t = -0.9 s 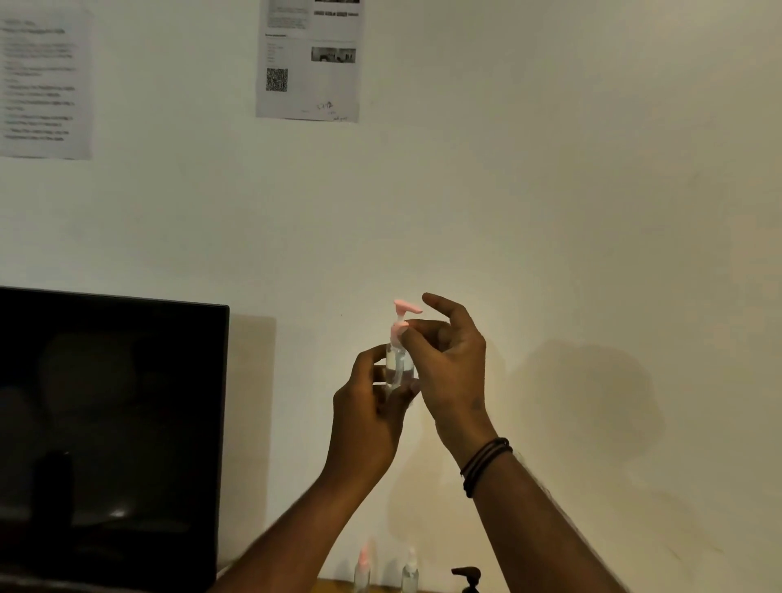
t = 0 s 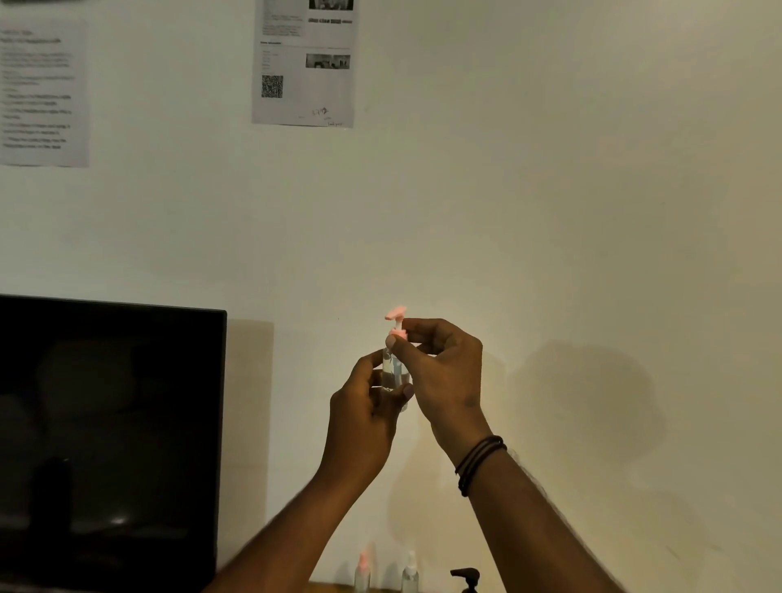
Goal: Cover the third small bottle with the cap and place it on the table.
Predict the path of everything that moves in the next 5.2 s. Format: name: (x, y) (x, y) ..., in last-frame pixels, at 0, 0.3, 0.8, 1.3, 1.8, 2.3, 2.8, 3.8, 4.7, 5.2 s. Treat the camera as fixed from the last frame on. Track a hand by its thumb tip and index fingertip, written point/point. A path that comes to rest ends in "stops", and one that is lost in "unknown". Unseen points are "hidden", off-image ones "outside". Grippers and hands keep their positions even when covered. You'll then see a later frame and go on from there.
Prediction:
small clear bottle with pink pump cap: (395, 362) (400, 368) (404, 374) (401, 369) (401, 371) (399, 383) (380, 410) (329, 562) (323, 574) (324, 573)
left hand: (402, 384)/(393, 354) (404, 385)/(399, 357) (408, 394)/(410, 364) (406, 382)/(413, 367) (406, 385)/(416, 380) (408, 393)/(417, 384) (391, 421)/(387, 406) (332, 572)/(332, 548) (323, 580)/(329, 577) (312, 591)/(302, 576)
right hand: (392, 335)/(399, 324) (395, 338)/(404, 331) (400, 343)/(412, 340) (393, 338)/(389, 332) (394, 341)/(391, 335) (390, 349)/(389, 342) (373, 384)/(372, 375) (327, 562)/(332, 554) (328, 579)/(328, 577) (335, 575)/(343, 569)

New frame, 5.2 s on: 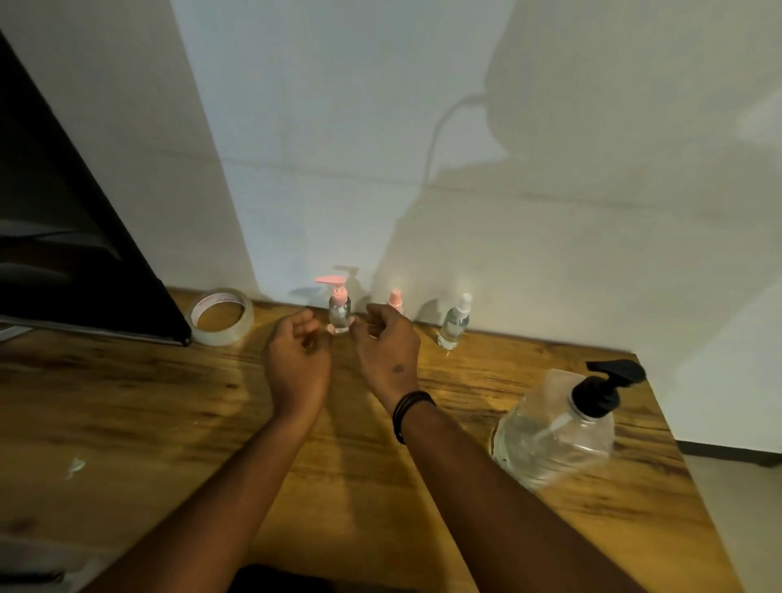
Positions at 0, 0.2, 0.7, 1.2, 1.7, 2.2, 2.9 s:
large clear bottle with black pump: (558, 428) (558, 428) (558, 428) (558, 428) (558, 428) (556, 427) (549, 333)
left hand: (325, 329)/(310, 312) (355, 309)/(349, 301) (585, 261)/(581, 261) (562, 343)/(548, 320) (540, 468)/(504, 384) (548, 466)/(532, 411) (539, 367)/(528, 329)
right hand: (356, 316)/(366, 307) (376, 300)/(388, 288) (610, 254)/(604, 241) (726, 335)/(711, 319) (618, 408)/(605, 391) (586, 416)/(587, 383) (571, 312)/(561, 300)

